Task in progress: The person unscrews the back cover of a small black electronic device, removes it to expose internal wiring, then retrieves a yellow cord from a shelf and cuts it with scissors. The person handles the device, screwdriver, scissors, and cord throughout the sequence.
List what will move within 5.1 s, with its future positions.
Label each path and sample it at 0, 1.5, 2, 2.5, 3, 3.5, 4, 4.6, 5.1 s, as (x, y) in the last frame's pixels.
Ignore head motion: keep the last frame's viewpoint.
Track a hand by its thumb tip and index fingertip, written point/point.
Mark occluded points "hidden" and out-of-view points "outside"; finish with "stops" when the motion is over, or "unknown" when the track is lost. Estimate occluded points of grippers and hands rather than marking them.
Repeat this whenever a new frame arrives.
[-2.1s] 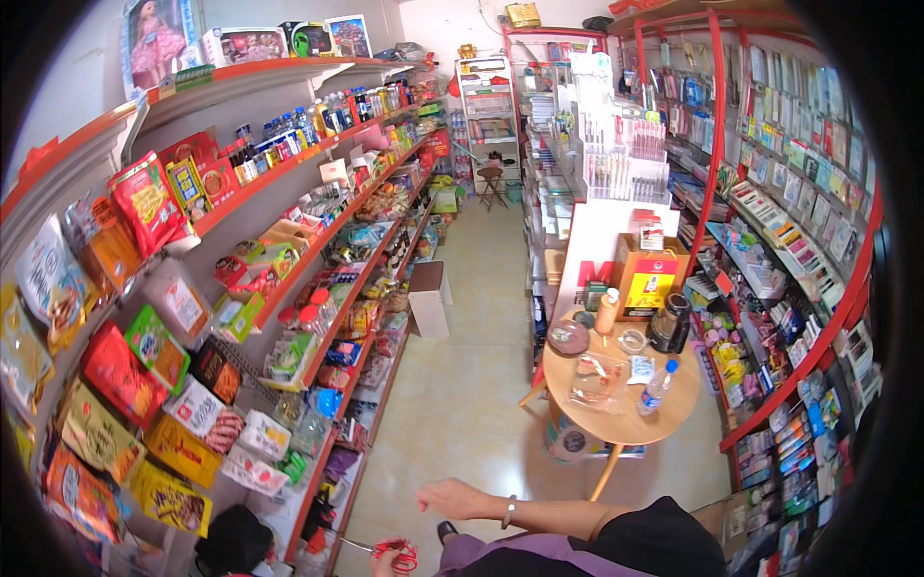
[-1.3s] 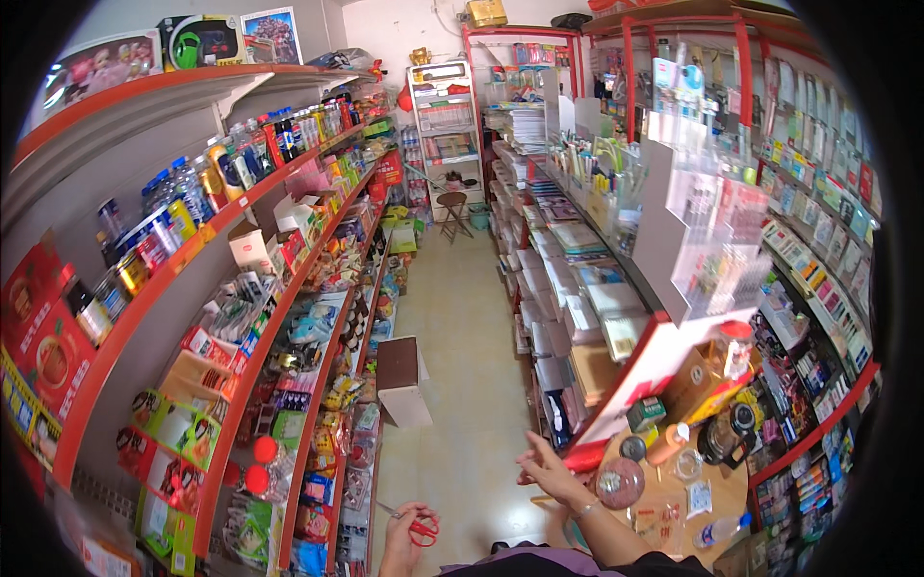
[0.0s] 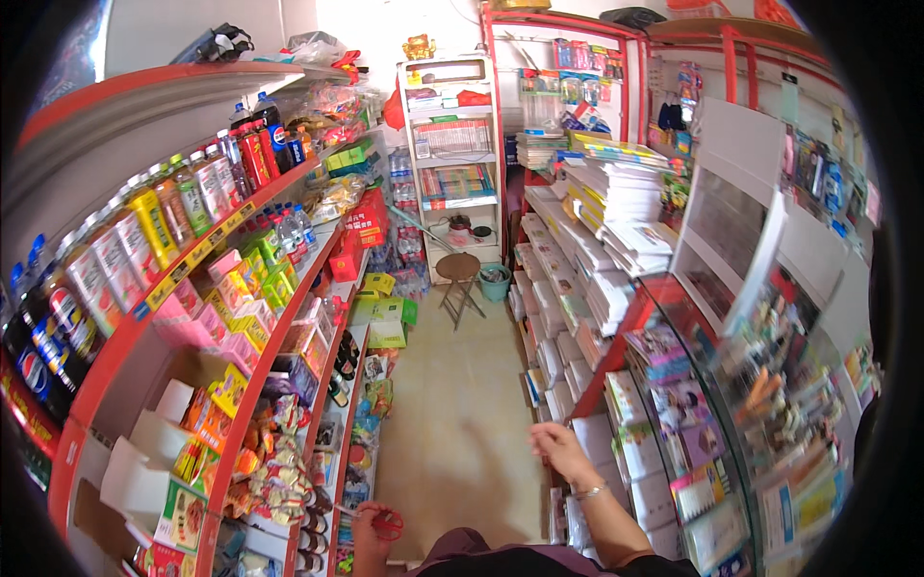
red-handled scissors: (378, 521) (397, 245) hidden hidden hidden hidden hidden hidden hidden
left hand: (376, 513)/(374, 509) (393, 240)/(399, 241) (389, 222)/(394, 223) (400, 218)/(405, 219) stops
right hand: (537, 435)/(528, 433) (446, 125)/(444, 124) (436, 86)/(433, 83) (439, 57)/(438, 59) (440, 57)/(438, 58) (436, 57)/(434, 59) (442, 58)/(442, 60) (445, 79)/(447, 77) (453, 62)/(453, 62)

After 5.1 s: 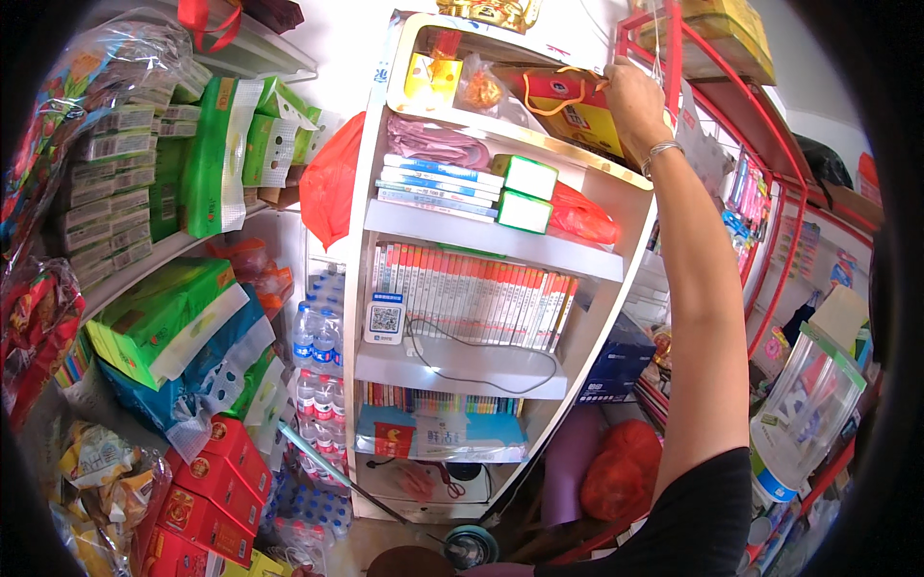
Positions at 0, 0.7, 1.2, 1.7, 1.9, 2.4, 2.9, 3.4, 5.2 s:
red-handled scissors: hidden hidden (374, 480) (390, 515) (356, 526) (341, 535) (334, 527) (338, 524) (358, 564)
red and yellow paper gift bag: (566, 108) (588, 81) (549, 237) (415, 441) (363, 458) (338, 474) (365, 509) (360, 537) (379, 558)
left hand: (293, 568)/outside (301, 570)/(315, 570) (378, 475)/(385, 439) (392, 485)/(391, 471) (356, 496)/(362, 491) (342, 510)/(345, 509) (345, 522)/(332, 507) (349, 528)/(334, 505) (360, 564)/(350, 548)
right hand: (612, 81)/(609, 82) (657, 106)/(662, 99) (619, 329)/(617, 326) (494, 510)/(474, 498) (464, 538)/(443, 512) (368, 511)/(372, 508) (360, 442)/(359, 445) (350, 505)/(361, 498) (393, 545)/(395, 538)

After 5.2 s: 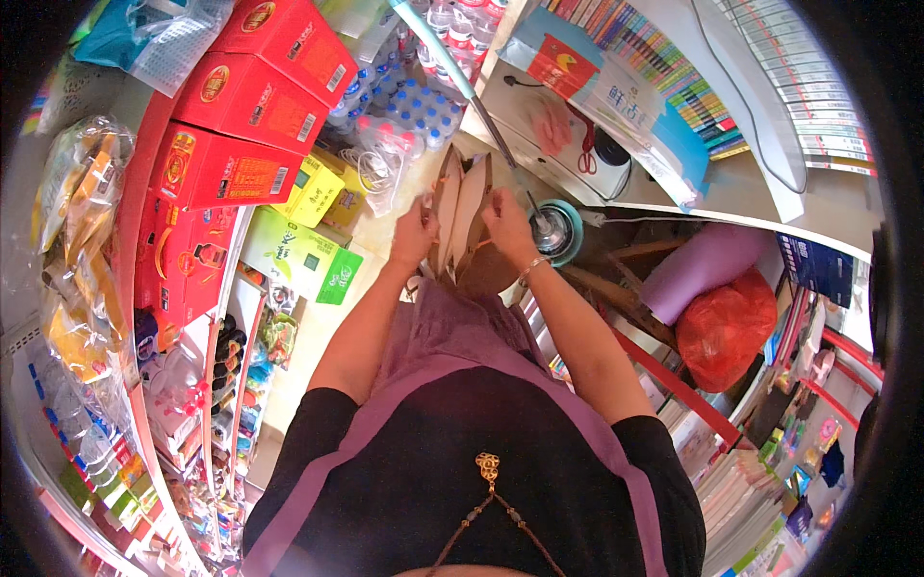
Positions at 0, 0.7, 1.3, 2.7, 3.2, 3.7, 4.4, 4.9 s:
red-handled scissors: (429, 216) (450, 203) (433, 195) (442, 196) (409, 254) hidden hidden hidden
red and yellow paper gift bag: (459, 216) (459, 209) (446, 206) (431, 217) (476, 240) (483, 248) (507, 221) (507, 221)
left hand: (432, 217)/(430, 190) (452, 210)/(459, 192) (449, 195)/(446, 188) (441, 199)/(443, 192) (421, 242)/(428, 236) (365, 245)/(364, 233) (378, 227)/(381, 221) (369, 234)/(375, 232)
right hand: (485, 207)/(493, 197) (491, 205)/(485, 195) (475, 211)/(462, 198) (473, 207)/(472, 208) (490, 249)/(489, 249) (508, 218)/(512, 219) unknown

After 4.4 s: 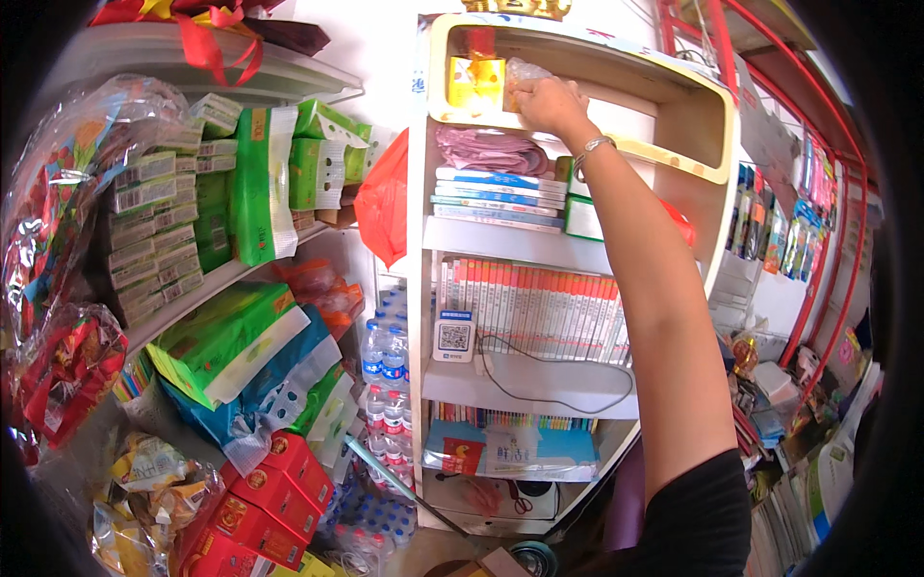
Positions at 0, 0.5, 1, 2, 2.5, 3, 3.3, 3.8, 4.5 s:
clear plastic bag: (531, 84) (592, 72) (332, 467) hidden hidden hidden hidden hidden hidden
left hand: outside outside outside/(320, 573) unknown
right hand: (525, 97)/(519, 94) (608, 72)/(617, 63) (409, 501)/(410, 478) unknown

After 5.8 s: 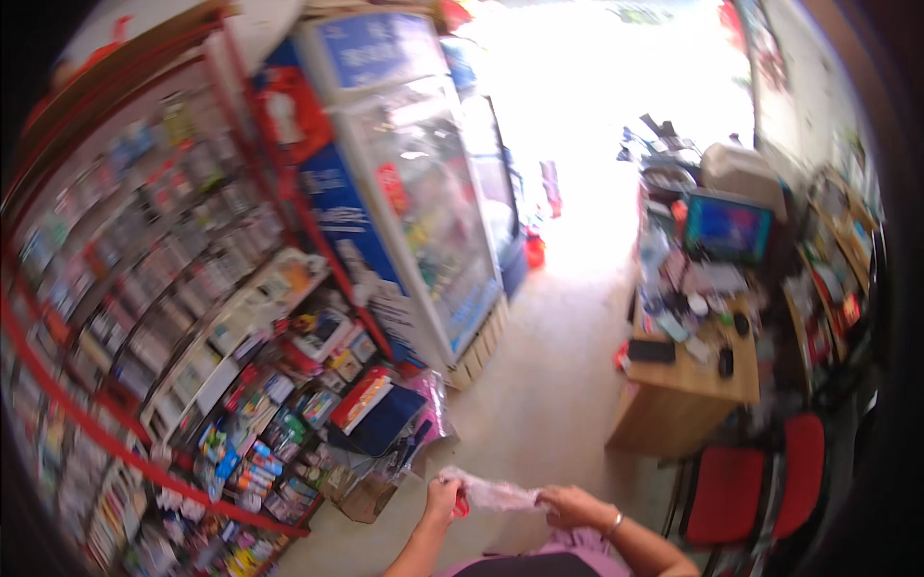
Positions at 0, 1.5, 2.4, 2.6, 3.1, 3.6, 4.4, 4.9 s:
red-handled scissors: (458, 502) (544, 207) (549, 174) (554, 171) (569, 162) (580, 158) (577, 150) (576, 144)
clear plastic bag: (498, 495) (566, 184) (565, 151) (568, 149) (584, 146) (592, 138) (588, 129) (585, 120)
yellow cord: hidden (572, 212) (572, 180) (572, 175) (580, 176) (603, 151) (608, 120) (593, 143)
left hand: (459, 485)/(462, 481) (551, 202)/(551, 204) (555, 169)/(558, 171) (561, 166)/(566, 169) (575, 157)/(580, 160) (585, 152)/(589, 155) (584, 144)/(589, 146) (582, 139)/(587, 141)
right hand: (544, 516)/(536, 504) (576, 204)/(582, 203) (571, 188)/(577, 183) (571, 178)/(573, 178) (582, 175)/(582, 176) (607, 149)/(605, 153) (608, 117)/(608, 122) (597, 143)/(596, 144)

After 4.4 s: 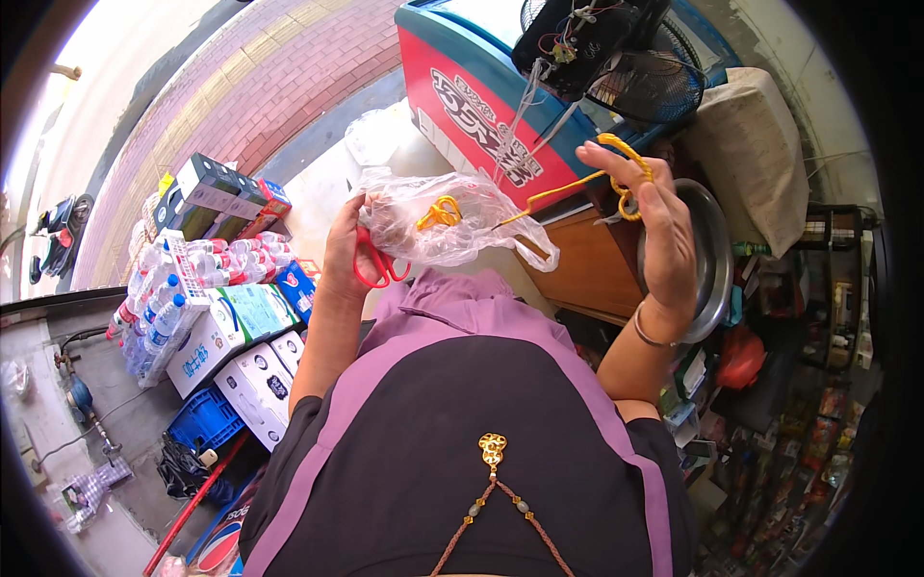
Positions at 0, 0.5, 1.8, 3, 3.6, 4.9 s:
red-handled scissors: (374, 260) (376, 273) (358, 296) (209, 395) (270, 332) (279, 247)
clear plastic bag: (448, 221) (431, 231) (372, 239) (192, 374) (200, 389) (200, 389)
yellow cord: (614, 166) (456, 221) hidden (197, 120) (141, 156) (314, 222)
left hand: (358, 195)/(385, 189) (357, 202)/(391, 202) (329, 239)/(349, 234) (177, 401)/(196, 393) (255, 309)/(239, 297) (290, 209)/(301, 191)
right hand: (649, 187)/(597, 157) (475, 216)/(466, 212) (380, 246)/(382, 241) (174, 37)/(166, 71) (100, 94)/(109, 118) (322, 190)/(307, 185)

